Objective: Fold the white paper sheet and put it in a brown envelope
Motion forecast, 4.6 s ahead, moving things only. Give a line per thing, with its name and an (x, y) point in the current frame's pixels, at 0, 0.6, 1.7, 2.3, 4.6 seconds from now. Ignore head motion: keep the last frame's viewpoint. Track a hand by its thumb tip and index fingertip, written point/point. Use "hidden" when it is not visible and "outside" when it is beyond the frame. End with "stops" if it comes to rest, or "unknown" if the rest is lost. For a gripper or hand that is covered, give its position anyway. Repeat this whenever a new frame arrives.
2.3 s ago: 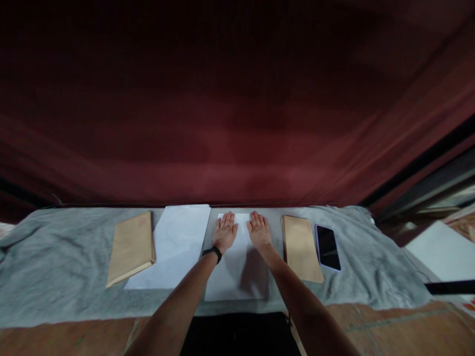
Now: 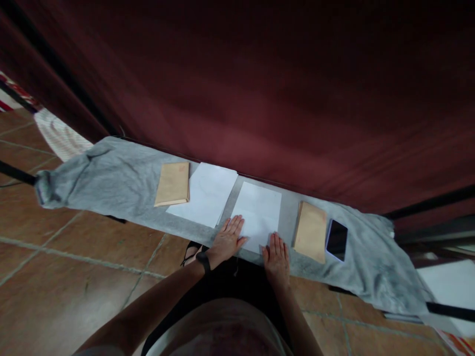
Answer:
white paper sheet: (256, 216) (256, 216) (256, 216) (256, 216) (256, 227)
left hand: (245, 239)/(244, 221) (255, 221)/(256, 209) (251, 197)/(249, 189) (244, 212)/(242, 201) (241, 216)/(235, 218)
right hand: (264, 251)/(271, 237) (262, 226)/(264, 215) (267, 224)/(271, 212) (267, 204)/(270, 196) (280, 224)/(279, 227)

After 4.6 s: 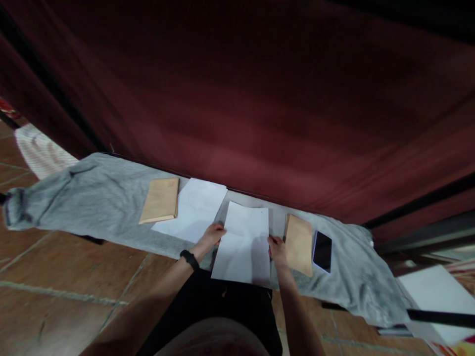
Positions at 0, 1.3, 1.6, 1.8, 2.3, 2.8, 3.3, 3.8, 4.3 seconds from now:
white paper sheet: (244, 241) (247, 232) stops
left hand: (229, 230)/(224, 233) (228, 237)/(222, 237) (223, 242)/(223, 233) (221, 242)/(224, 233) (252, 251)/(257, 239) (250, 254)/(253, 240) (250, 263)/(254, 246) (244, 240)/(250, 230) (242, 230)/(242, 218)
right hand: (268, 238)/(267, 241) (269, 246)/(268, 241) (270, 251)/(267, 244) (270, 252)/(266, 244) (261, 249)/(259, 238) (255, 253)/(259, 240) (260, 253)/(265, 240) (251, 241)/(250, 231) (256, 233)/(260, 223)

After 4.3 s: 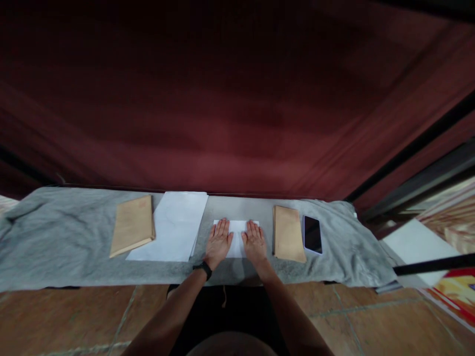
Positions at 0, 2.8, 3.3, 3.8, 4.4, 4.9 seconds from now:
right hand: (244, 234)/(247, 223) (246, 253)/(251, 237) (246, 252)/(251, 237) unknown

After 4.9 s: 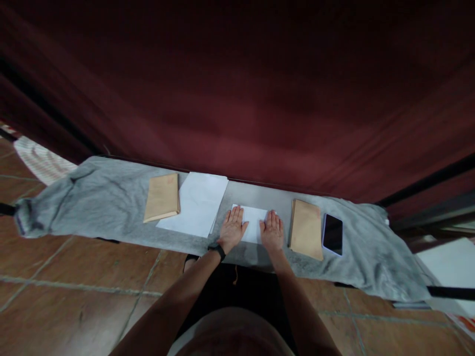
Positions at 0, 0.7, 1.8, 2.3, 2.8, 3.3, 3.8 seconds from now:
left hand: (246, 223)/(242, 210) (246, 239)/(248, 226) (240, 229)/(235, 216) (241, 231)/(234, 217) (247, 231)/(243, 217) (254, 228)/(251, 214) (253, 231)/(254, 217)
right hand: (262, 223)/(269, 212) (252, 246)/(258, 232) (262, 249)/(269, 235) (252, 228)/(255, 217) (266, 223)/(271, 213) (266, 223)/(271, 213) (257, 229)/(259, 217)

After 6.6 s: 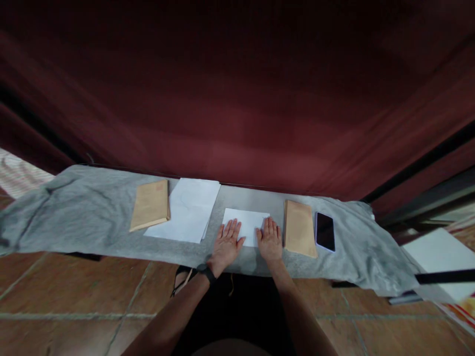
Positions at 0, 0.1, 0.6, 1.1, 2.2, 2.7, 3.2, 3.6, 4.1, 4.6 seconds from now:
left hand: (243, 239)/(241, 225) (239, 239)/(236, 224) (243, 260)/(247, 243) (234, 254)/(231, 237) (232, 221)/(236, 215) (231, 236)/(227, 216) (227, 239)/(228, 224) (226, 238)/(232, 224) (234, 236)/(236, 224) (243, 231)/(246, 219)
right hand: (260, 231)/(267, 219) (259, 233)/(265, 221) (246, 253)/(251, 237) (254, 257)/(261, 240) (250, 232)/(247, 224) (260, 246)/(260, 248) (257, 248)/(255, 237) (252, 248)/(253, 235) (256, 240)/(254, 229) (249, 227)/(250, 217)

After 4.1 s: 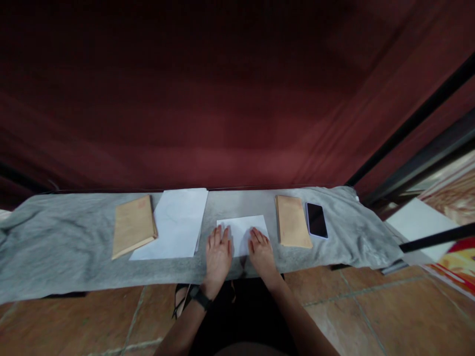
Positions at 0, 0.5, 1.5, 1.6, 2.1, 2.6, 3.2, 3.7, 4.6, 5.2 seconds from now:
left hand: (229, 242)/(229, 229) (238, 235)/(239, 221) (245, 248)/(242, 233) (243, 249)/(241, 234) (234, 260)/(229, 243) (252, 249)/(249, 235) (245, 236)/(246, 223) (236, 233)/(234, 221) (233, 240)/(229, 227) (252, 269)/(253, 255)
right hand: (251, 242)/(248, 231) (243, 229)/(242, 219) (255, 233)/(260, 220) (253, 235)/(256, 222) (255, 255)/(257, 238) (256, 257)/(260, 240) (255, 240)/(253, 229) (249, 229)/(252, 218) (255, 263)/(259, 245) (242, 237)/(240, 228)

